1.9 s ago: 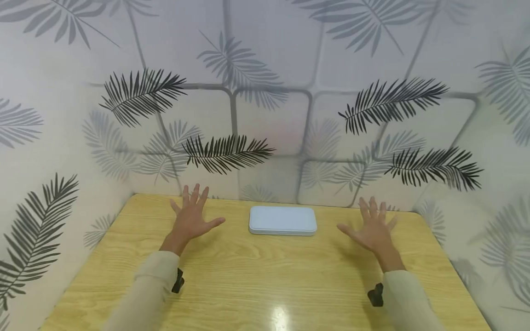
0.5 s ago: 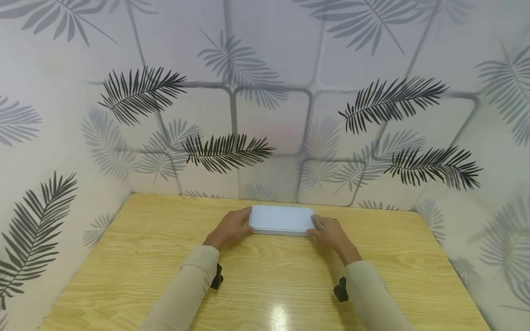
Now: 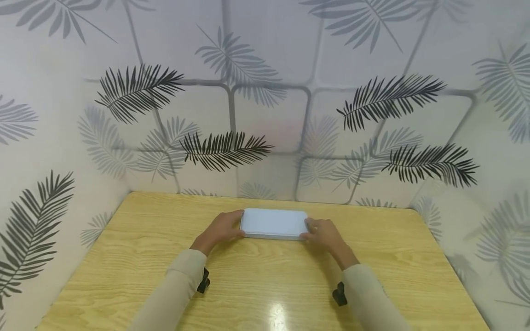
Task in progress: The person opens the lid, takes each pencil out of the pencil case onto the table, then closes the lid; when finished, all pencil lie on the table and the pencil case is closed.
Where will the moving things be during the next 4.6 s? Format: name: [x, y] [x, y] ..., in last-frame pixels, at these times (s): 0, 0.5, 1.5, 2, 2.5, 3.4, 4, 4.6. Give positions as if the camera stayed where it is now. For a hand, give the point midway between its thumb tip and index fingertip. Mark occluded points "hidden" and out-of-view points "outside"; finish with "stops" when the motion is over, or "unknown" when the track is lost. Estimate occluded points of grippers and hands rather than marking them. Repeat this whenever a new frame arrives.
light blue pencil case: [275, 223] [265, 231] [257, 242] stops
left hand: [248, 217] [239, 225] [232, 235] [234, 235] [233, 235] [233, 235] [235, 231] [234, 228]
right hand: [302, 222] [297, 236] [291, 245] [273, 242] [261, 243] [257, 241] [262, 237] [281, 220]

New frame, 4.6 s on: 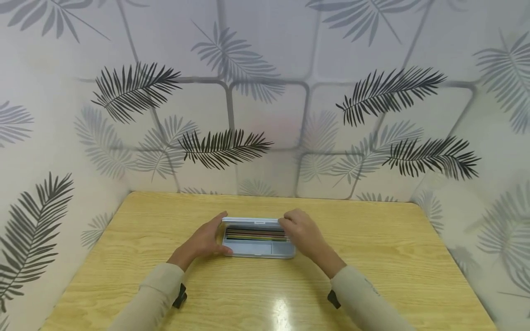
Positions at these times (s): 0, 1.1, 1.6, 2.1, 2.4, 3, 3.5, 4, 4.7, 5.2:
red pencil: [257, 234] [257, 234] [257, 234] [257, 234] [257, 234] [256, 234] [257, 228] [278, 215] [310, 231] [319, 239]
right hand: [282, 217] [286, 214] [280, 220] [267, 230] [265, 230] [262, 230] [263, 226] [281, 217] [309, 226] [316, 233]

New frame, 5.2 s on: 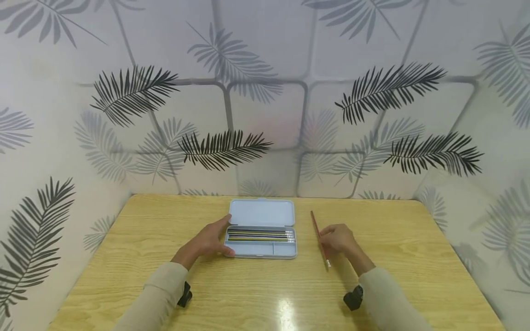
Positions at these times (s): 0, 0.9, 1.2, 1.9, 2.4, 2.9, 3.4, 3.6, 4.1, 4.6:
yellow pencil: [259, 240] [259, 240] [259, 240] [259, 240] [259, 240] [261, 229] [283, 215] [307, 222] [324, 234] [325, 241]
right hand: [317, 233] [297, 223] [280, 227] [266, 233] [265, 235] [267, 227] [289, 216] [302, 217] [319, 223] [323, 233]

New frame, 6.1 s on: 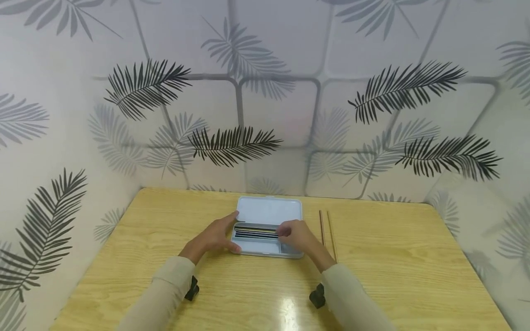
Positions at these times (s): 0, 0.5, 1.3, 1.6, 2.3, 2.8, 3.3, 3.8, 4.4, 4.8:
teal pencil: hidden [265, 237] [265, 238] [266, 239] [276, 221] [312, 224] [335, 230] [345, 241] stops
right hand: [278, 231] [272, 235] [272, 234] [272, 234] [280, 221] [308, 216] [331, 221] [340, 234] [340, 231] [316, 222]

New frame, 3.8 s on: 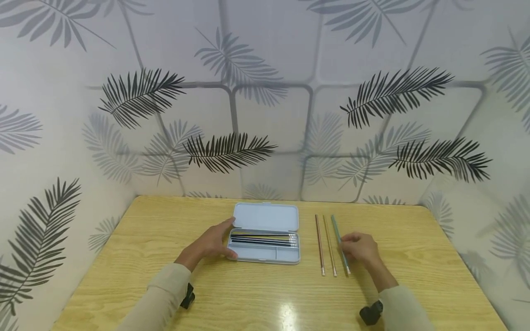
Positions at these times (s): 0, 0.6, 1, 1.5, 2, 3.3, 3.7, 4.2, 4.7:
black pencil: hidden hidden hidden [262, 236] [262, 236] [262, 232] [276, 224] [308, 221] [335, 231]
right hand: [336, 237] [336, 235] [312, 225] [281, 229] [271, 230] [269, 228] [282, 223] [307, 219] [332, 224]

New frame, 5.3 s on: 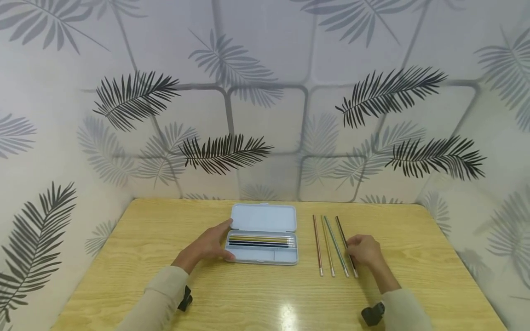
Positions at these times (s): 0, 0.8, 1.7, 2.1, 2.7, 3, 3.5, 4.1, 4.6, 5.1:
dark blue pencil: [261, 243] [261, 243] [261, 243] [261, 243] [260, 242] [261, 241] [267, 233] [309, 224] [342, 234] [354, 244]
right hand: [343, 241] [300, 227] [269, 235] [268, 235] [268, 236] [268, 237] [274, 231] [310, 224] [335, 228] [348, 237]

